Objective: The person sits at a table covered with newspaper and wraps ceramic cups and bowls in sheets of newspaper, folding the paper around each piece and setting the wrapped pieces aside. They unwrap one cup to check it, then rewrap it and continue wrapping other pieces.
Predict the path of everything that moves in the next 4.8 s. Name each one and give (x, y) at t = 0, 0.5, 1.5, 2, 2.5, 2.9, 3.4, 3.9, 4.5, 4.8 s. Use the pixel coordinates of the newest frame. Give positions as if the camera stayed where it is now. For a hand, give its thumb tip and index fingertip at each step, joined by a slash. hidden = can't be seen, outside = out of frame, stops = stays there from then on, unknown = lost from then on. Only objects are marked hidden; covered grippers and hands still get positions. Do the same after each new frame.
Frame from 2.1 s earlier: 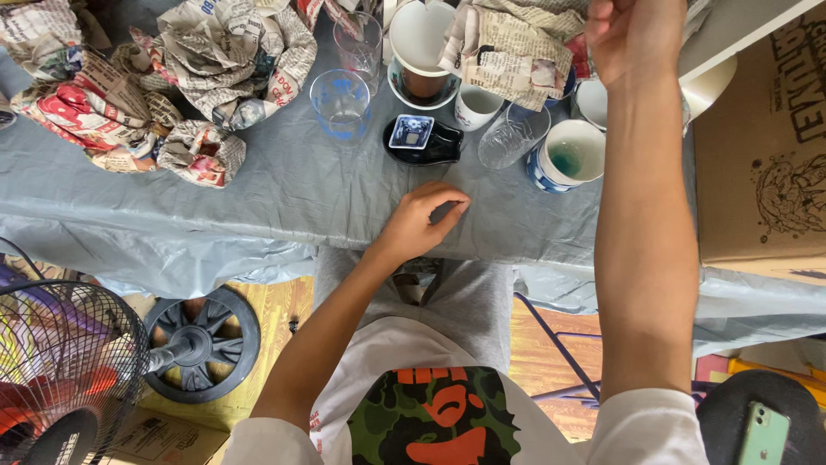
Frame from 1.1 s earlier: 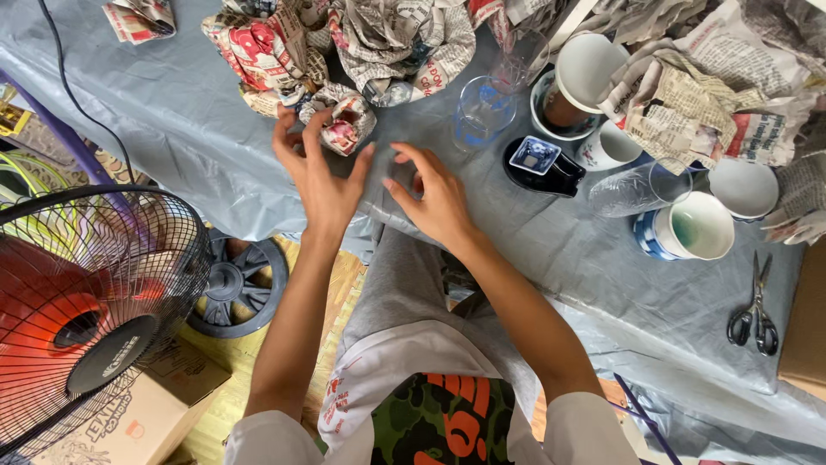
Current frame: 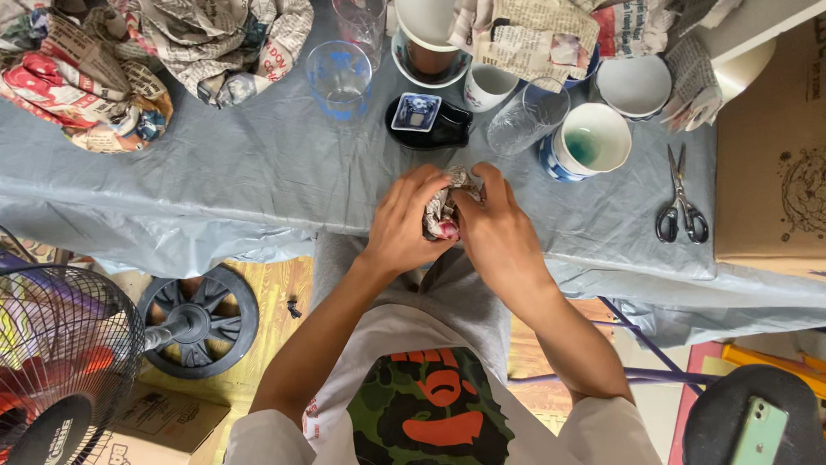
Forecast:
newspaper sheet with orange headline: (448, 207) (432, 203) (431, 213) (438, 213) (427, 210) (434, 204) (421, 192) (422, 193) (431, 214) (431, 215)
left hand: (453, 229)/(444, 175) (440, 228)/(417, 166) (386, 231)/(368, 217) (406, 206)/(386, 202) (411, 204)/(419, 183) (384, 186)/(392, 182) (336, 189)/(361, 167) (355, 205)/(338, 156) (376, 230)/(407, 167) (396, 236)/(411, 157)
right hand: (463, 220)/(457, 193) (458, 206)/(461, 193) (491, 232)/(477, 221) (506, 221)/(490, 199) (445, 211)/(464, 199) (473, 204)/(472, 189) (512, 207)/(515, 184) (507, 226)/(513, 200) (466, 240)/(461, 184) (446, 249)/(461, 164)

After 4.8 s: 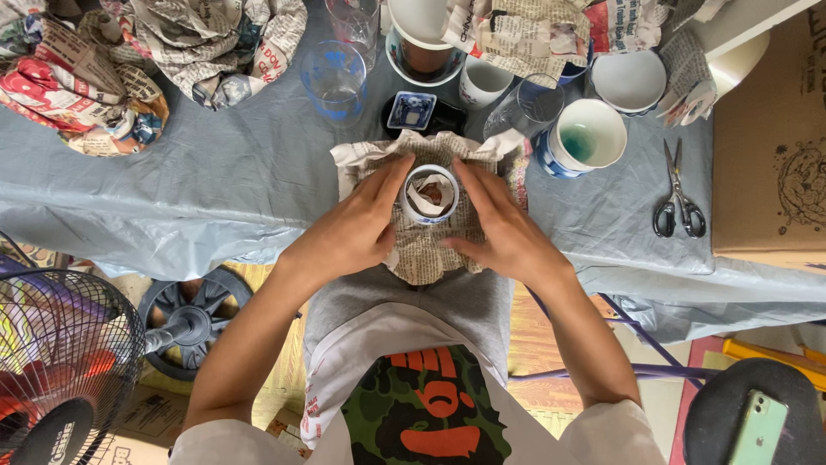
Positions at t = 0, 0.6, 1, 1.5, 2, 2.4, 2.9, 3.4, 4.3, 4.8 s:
newspaper sheet with orange headline: (430, 213) (430, 216) (436, 219) (436, 219) (436, 219) (436, 219) (406, 194) (408, 195) (425, 187) (421, 190)
small white teacup with blue pattern: (430, 195) (428, 198) (424, 202) (428, 198) (431, 195) (425, 192) (319, 145) (278, 117) stops
small crumpled newspaper wad: (430, 195) (430, 195) (426, 200) (444, 183) (610, 74) (599, 110) (586, 133) stops
left hand: (395, 235)/(408, 155) (430, 249)/(412, 164) (435, 237)/(423, 170) (441, 232)/(424, 163) (438, 230)/(422, 161) (435, 223)/(410, 156) (361, 161)/(292, 124) (332, 157)/(260, 116) (345, 201)/(350, 186) (344, 188)/(331, 184)
right hand: (446, 247)/(459, 161) (439, 224)/(442, 194) (432, 216)/(434, 193) (452, 189)/(457, 171) (628, 109)/(659, 98) (537, 168)/(544, 164) (422, 242)/(427, 188) (432, 273)/(432, 193) (503, 217)/(500, 190) (496, 178)/(508, 182)

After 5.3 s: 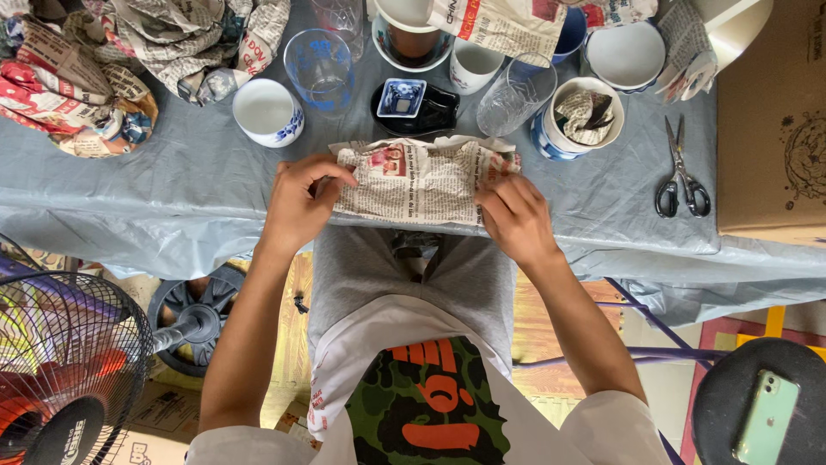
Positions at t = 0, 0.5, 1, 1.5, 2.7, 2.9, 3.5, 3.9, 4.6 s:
newspaper sheet with orange headline: (419, 181) (416, 178) (420, 177) (418, 174) (413, 207) (418, 203) (410, 196) (406, 195) (400, 199)
left hand: (338, 181)/(348, 177) (346, 192)/(355, 163) (412, 195)/(412, 155) (430, 229)/(437, 180) (376, 242)/(374, 238) (375, 234)/(369, 232) (373, 227)/(359, 216) (381, 233)/(395, 206) (377, 227)/(386, 187)
right hand: (482, 193)/(479, 194) (452, 205)/(453, 165) (452, 203)/(448, 165) (458, 233)/(462, 185) (442, 262)/(443, 245) (440, 230)/(439, 214) (437, 192)/(457, 159) (426, 214)/(428, 196) (423, 241)/(410, 203)

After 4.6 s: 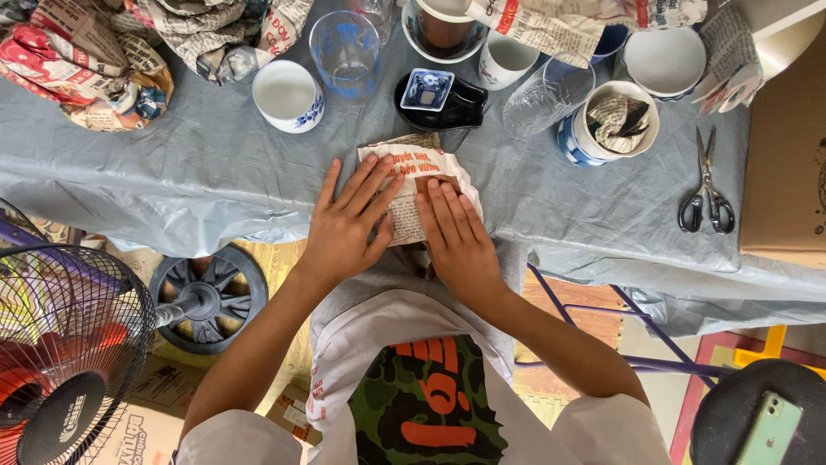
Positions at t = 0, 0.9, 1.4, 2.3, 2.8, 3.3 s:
newspaper sheet with orange headline: (413, 191) (415, 192) (443, 231) (437, 247) (440, 263) (445, 279)
left hand: (388, 217)/(400, 177) (401, 252)/(405, 195) (387, 239)/(401, 220) (385, 257)/(408, 237) (378, 283)/(425, 282) (441, 289)/(467, 292)
right hand: (432, 235)/(423, 195) (432, 222)/(417, 173) (468, 243)/(467, 221) (489, 229)/(480, 235) (485, 242)/(487, 255) (480, 252)/(477, 264)

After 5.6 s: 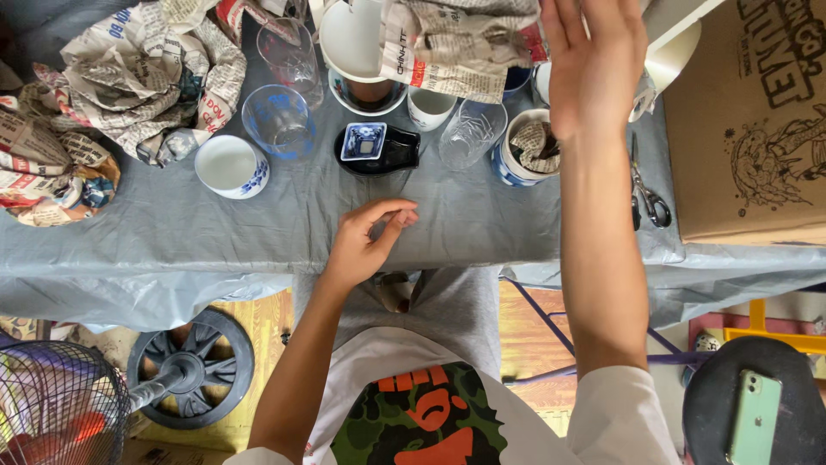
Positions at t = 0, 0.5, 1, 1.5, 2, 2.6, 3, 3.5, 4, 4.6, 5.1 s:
newspaper sheet with blue and orange lettering: (129, 67) (129, 67) (129, 67) (129, 67) (143, 46) (299, 193) (385, 195) (392, 218) (399, 207) stops
left hand: (404, 217)/(411, 204) (409, 213)/(409, 192) (341, 219)/(322, 184) (249, 173)/(184, 150) (186, 167)/(97, 163) (289, 183)/(325, 159) (387, 181)/(404, 162) (388, 211)/(399, 186) (374, 197)/(404, 199) (370, 183)/(393, 180) (380, 186)/(387, 178)
right hand: (591, 9)/outside (417, 208)/(411, 198) (356, 219)/(351, 196) (259, 179)/(242, 153) (193, 84)/(180, 39) (357, 206)/(328, 196) (425, 216)/(417, 187) (459, 194)/(461, 186) (466, 205)/(495, 175) (452, 254)/(455, 252) (446, 259)/(449, 206)

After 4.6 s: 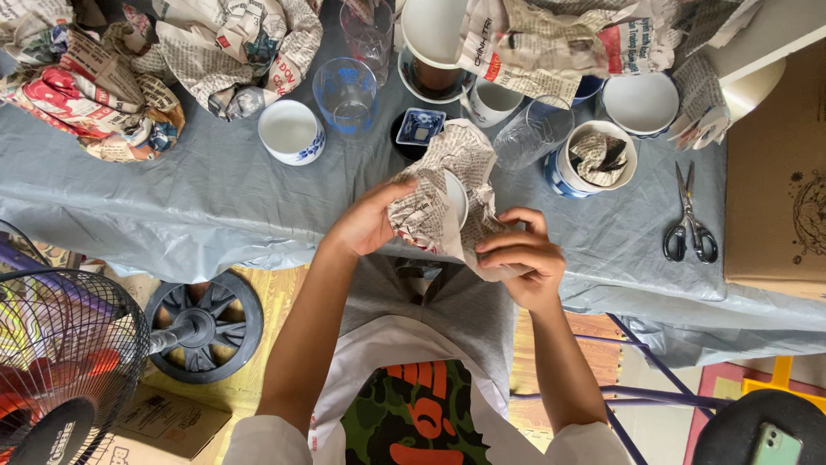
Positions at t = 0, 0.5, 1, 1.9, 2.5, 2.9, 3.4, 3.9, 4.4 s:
newspaper sheet with blue and orange lettering: (445, 204) (449, 208) (451, 206) (447, 198) (423, 204) (423, 207) (429, 210) (414, 210) (436, 249)
left hand: (412, 180)/(434, 181) (421, 186)/(428, 179) (452, 227)/(421, 173) (415, 216)/(407, 211) (366, 241)/(377, 220) (379, 234)/(374, 246) (381, 236)/(380, 236) (387, 257)/(378, 198) (427, 245)/(390, 201)
right hand: (483, 264)/(486, 262) (475, 268)/(488, 216) (472, 216)/(479, 206) (449, 232)/(466, 206) (441, 244)/(462, 207) (469, 220)/(464, 204) (463, 230)/(467, 206) (458, 241)/(463, 223) (468, 237)/(486, 217)

